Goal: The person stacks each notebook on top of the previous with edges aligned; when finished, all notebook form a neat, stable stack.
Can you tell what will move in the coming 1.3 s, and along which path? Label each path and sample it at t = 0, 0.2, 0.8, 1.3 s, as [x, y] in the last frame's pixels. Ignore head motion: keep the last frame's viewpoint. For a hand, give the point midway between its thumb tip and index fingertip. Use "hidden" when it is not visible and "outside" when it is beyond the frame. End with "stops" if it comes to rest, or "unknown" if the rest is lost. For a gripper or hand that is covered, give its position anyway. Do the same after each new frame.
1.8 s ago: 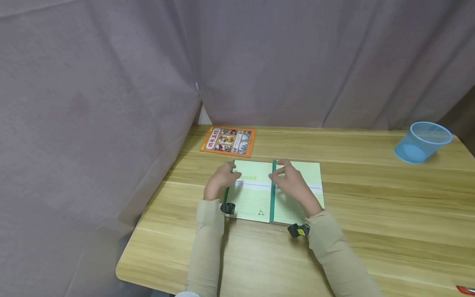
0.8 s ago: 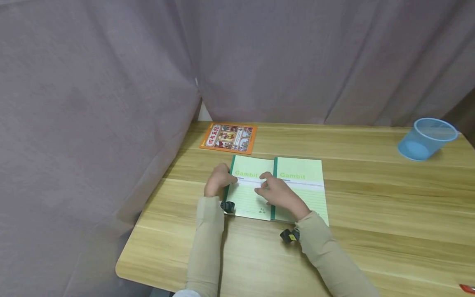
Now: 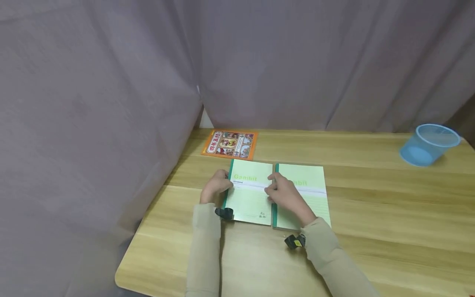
left hand: [238, 184] [235, 182] [234, 175] unknown

